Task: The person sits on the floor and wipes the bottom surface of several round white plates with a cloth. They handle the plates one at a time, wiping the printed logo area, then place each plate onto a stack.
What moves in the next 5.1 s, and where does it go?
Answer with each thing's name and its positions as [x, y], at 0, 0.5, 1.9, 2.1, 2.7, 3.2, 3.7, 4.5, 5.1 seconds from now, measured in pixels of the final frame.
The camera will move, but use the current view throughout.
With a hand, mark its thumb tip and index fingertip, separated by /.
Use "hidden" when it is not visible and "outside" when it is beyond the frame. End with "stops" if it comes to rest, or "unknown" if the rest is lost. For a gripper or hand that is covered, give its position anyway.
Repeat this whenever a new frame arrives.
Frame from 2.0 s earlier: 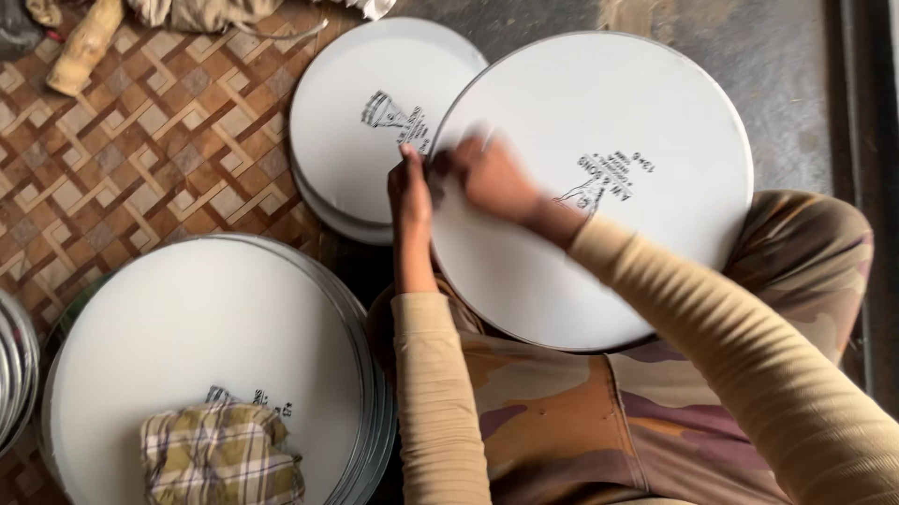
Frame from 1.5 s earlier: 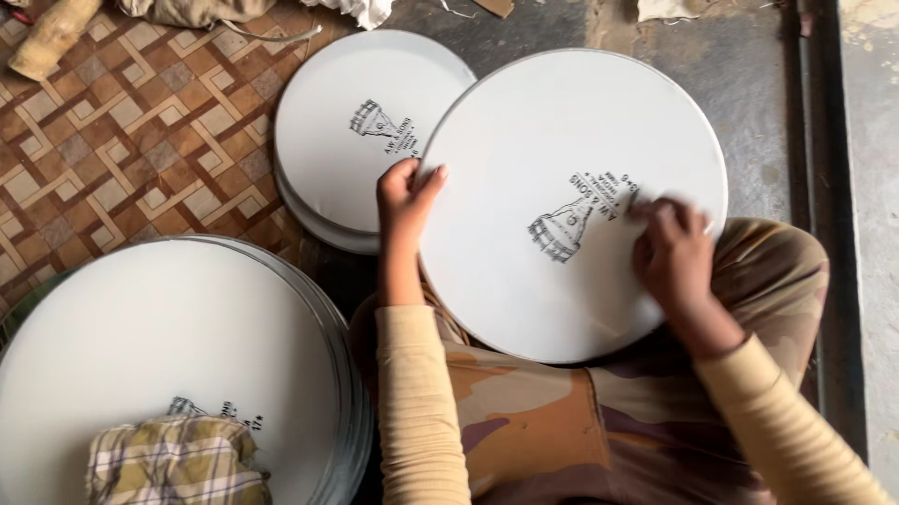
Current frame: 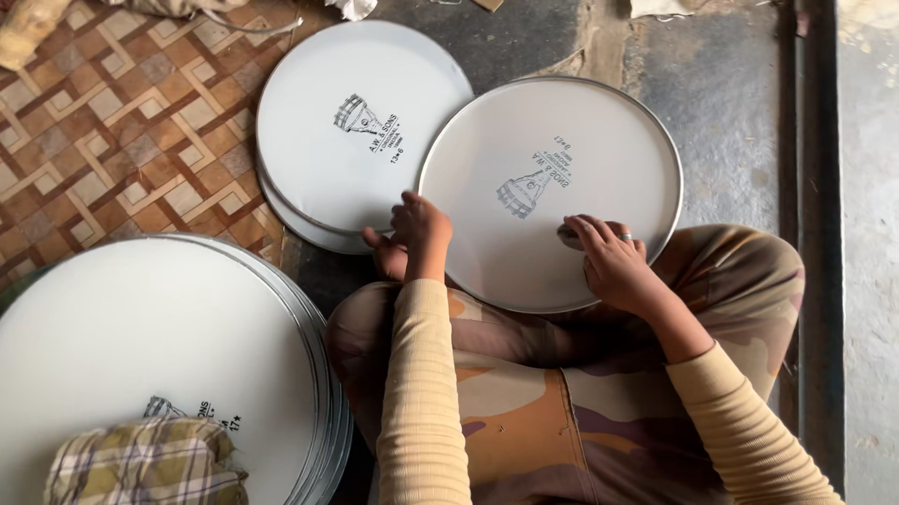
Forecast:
white round plate with logo: [549, 195] [534, 184] [562, 210] [581, 205] [574, 215] [579, 195] [596, 187] [591, 197] [573, 211]
small grey wiping cloth: [570, 233] [602, 229] [467, 265] [475, 254] [483, 96] [476, 173] [463, 268] [524, 70] [554, 289]
left hand: [436, 216]/[408, 206] [400, 184]/[392, 168] [423, 154]/[427, 159] [443, 149]/[439, 165] [433, 161]/[439, 168] [428, 161]/[424, 180] [425, 157]/[425, 170] [450, 169]/[436, 175] [430, 168]/[418, 185]
right hand: [595, 264]/[572, 223] [612, 229]/[605, 190] [489, 254]/[471, 240] [500, 271]/[474, 253] [494, 128]/[480, 122] [504, 188]/[481, 184] [488, 280]/[457, 264] [541, 99]/[525, 102] [581, 292]/[557, 289]

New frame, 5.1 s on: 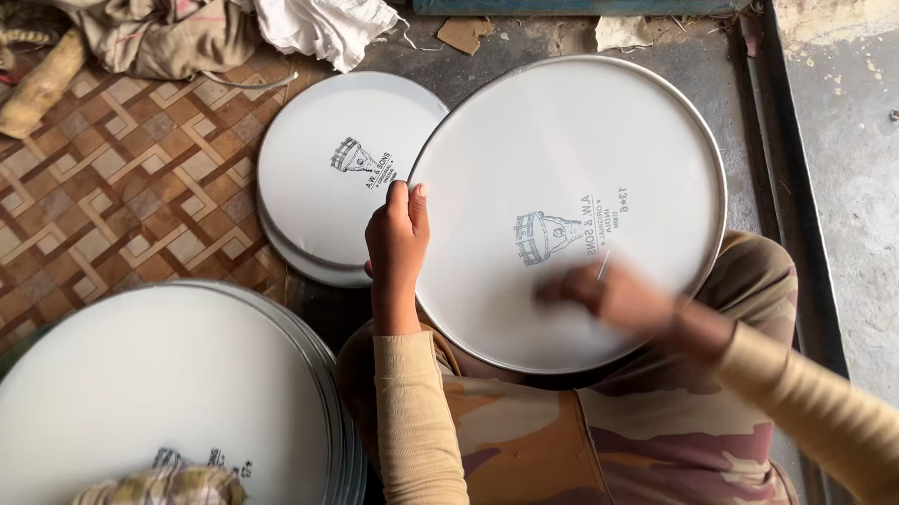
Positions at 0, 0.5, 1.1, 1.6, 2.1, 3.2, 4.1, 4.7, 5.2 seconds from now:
white round plate with logo: [566, 215] [569, 198] [576, 169] [571, 185] [561, 195] [583, 194] hidden hidden hidden
small grey wiping cloth: [553, 292] [503, 348] [472, 94] [645, 282] [640, 176] [610, 326] [583, 316] [561, 326] [558, 320]
left hand: [423, 182]/[412, 200] [417, 183]/[407, 207] [417, 175]/[408, 199] [423, 174]/[415, 194] [421, 178]/[414, 199] [449, 225]/[425, 191] unknown
right hand: [580, 293]/[556, 292] [538, 340]/[506, 332] [488, 110]/[466, 93] [666, 281]/[645, 268] [651, 193]/[630, 187] [625, 340]/[615, 312] [602, 337]/[590, 309] [581, 342]/[562, 309] [577, 326]/[560, 303]

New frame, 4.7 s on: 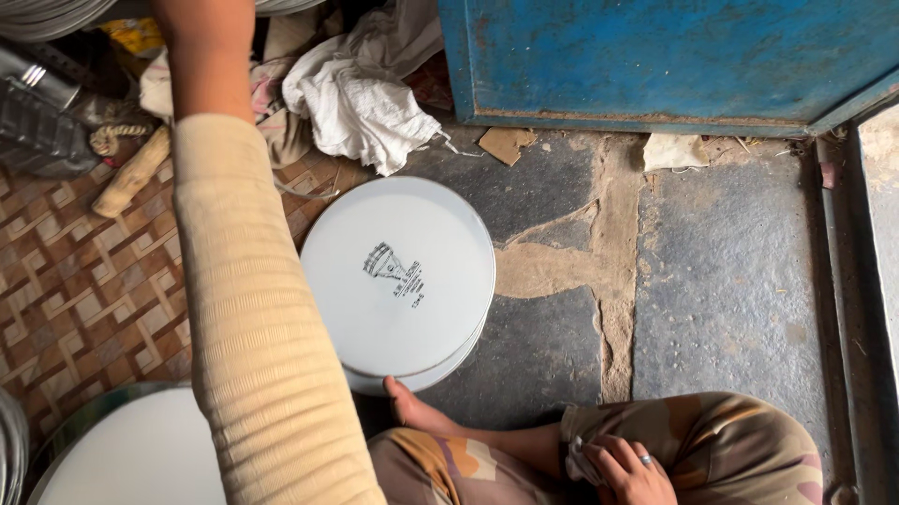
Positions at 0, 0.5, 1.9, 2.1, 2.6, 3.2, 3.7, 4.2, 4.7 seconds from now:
white round plate with logo: [398, 276] [398, 276] [394, 258] [405, 257] [440, 253] [559, 423] [551, 342] [547, 345] [535, 359]
small grey wiping cloth: [582, 460] [579, 453] [594, 437] [591, 432] [584, 446] [588, 483] [497, 409] [511, 237] [461, 209]
right hand: [602, 482]/[583, 442] [599, 464]/[583, 434] [606, 455]/[600, 418] [603, 448]/[598, 413] [594, 466]/[592, 429] [615, 501]/[601, 479] [523, 419]/[501, 409] [512, 267]/[491, 268] [479, 238]/[468, 231]

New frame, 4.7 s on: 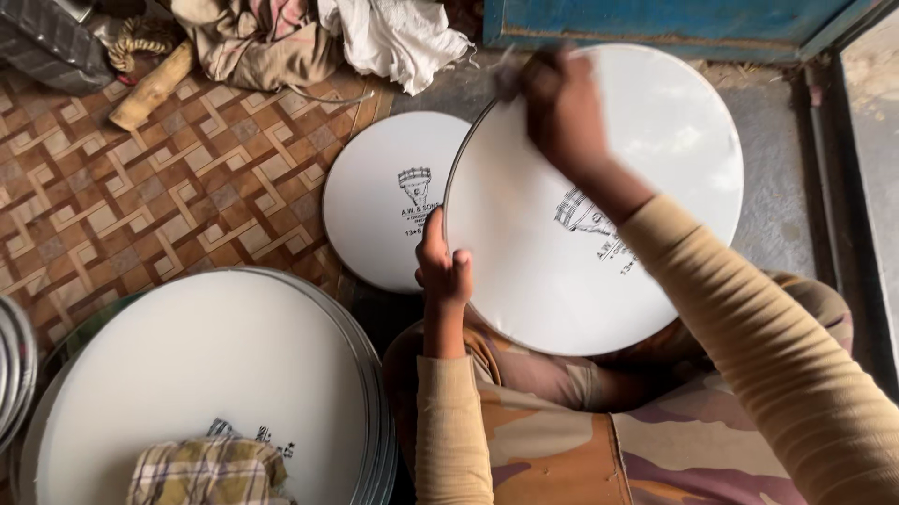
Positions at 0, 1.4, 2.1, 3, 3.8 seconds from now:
white round plate with logo: [593, 199] [619, 183] [612, 196] [603, 199] [609, 208]
small grey wiping cloth: [514, 76] [516, 223] [533, 348] [601, 217] [518, 106]
left hand: [460, 256]/[446, 203] [463, 208]/[459, 230] [468, 205]/[459, 224] stops
right hand: [530, 106]/[520, 98] [544, 237]/[531, 229] [584, 255]/[567, 239] [624, 222]/[599, 213] [545, 125]/[528, 117]

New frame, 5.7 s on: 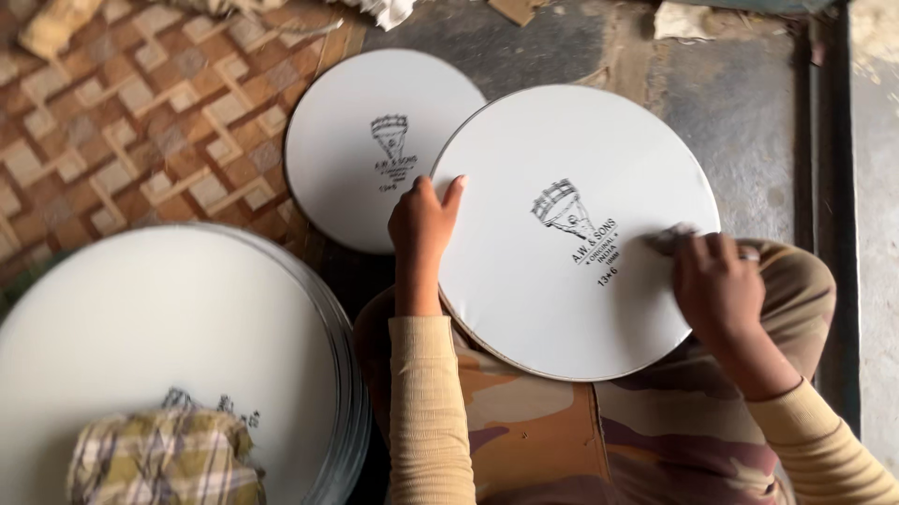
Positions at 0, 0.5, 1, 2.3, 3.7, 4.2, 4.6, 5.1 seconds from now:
white round plate with logo: [573, 233] [574, 226] [567, 209] [774, 238] [625, 263] [616, 253] stops
small grey wiping cloth: [671, 240] [490, 340] [649, 191] hidden [872, 255] [546, 353] [507, 242] [463, 219]
left hand: [464, 181]/[436, 205] [459, 183]/[430, 207] [456, 179]/[429, 208] [713, 436]/[703, 350] [447, 209]/[450, 218] [446, 215]/[447, 212] [447, 211]/[449, 214] [438, 206]/[450, 222]
right hand: [678, 258]/[686, 245] [521, 347]/[503, 323] [659, 221]/[656, 204] [708, 242]/[710, 226] [869, 265]/[892, 247] [561, 361]/[534, 340] [530, 258]/[518, 247] [470, 250]/[454, 229]

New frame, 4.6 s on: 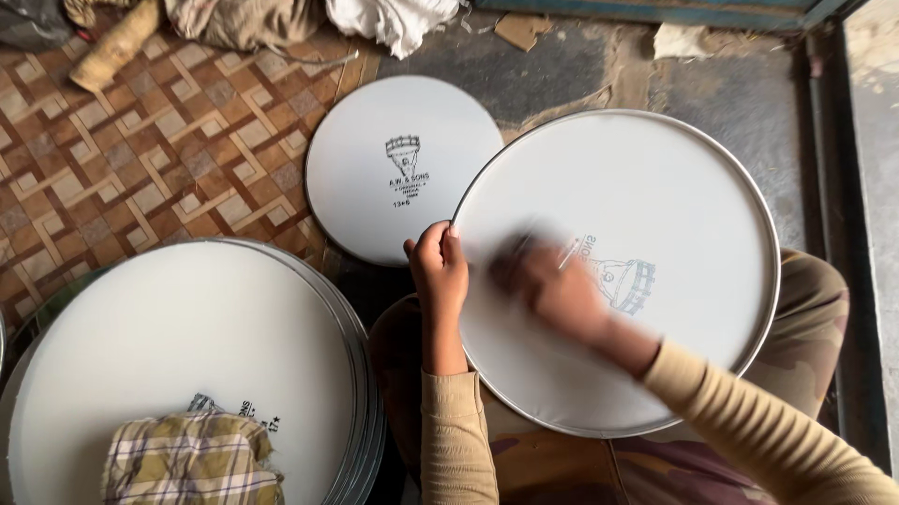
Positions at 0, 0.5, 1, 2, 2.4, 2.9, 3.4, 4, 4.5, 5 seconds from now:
white round plate with logo: [615, 274] [620, 275] [630, 258] [617, 246] [601, 259] [615, 254] [624, 213] [616, 226] [638, 213] [627, 201]
small grey wiping cloth: [514, 261] [473, 238] [508, 166] [755, 223] [678, 363] [560, 366] [764, 229] [727, 319] [527, 330] [585, 119]
left hand: [456, 230]/[458, 233] [449, 225]/[458, 241] [467, 229]/[470, 245] [472, 226]/[467, 224] [449, 232]/[446, 224] [456, 232]/[454, 221] [493, 227]/[458, 212] [473, 229]/[464, 220] [460, 229]/[469, 220] [457, 227]/[459, 260]
right hand: [536, 277]/[524, 266] [479, 268]/[464, 248] [533, 179]/[520, 175] [774, 243]/[772, 236] [662, 403]/[672, 371] [567, 412]/[537, 391] [775, 242]/[763, 238] [731, 352]/[717, 340] [534, 357]/[513, 341] [575, 148]/[577, 142]

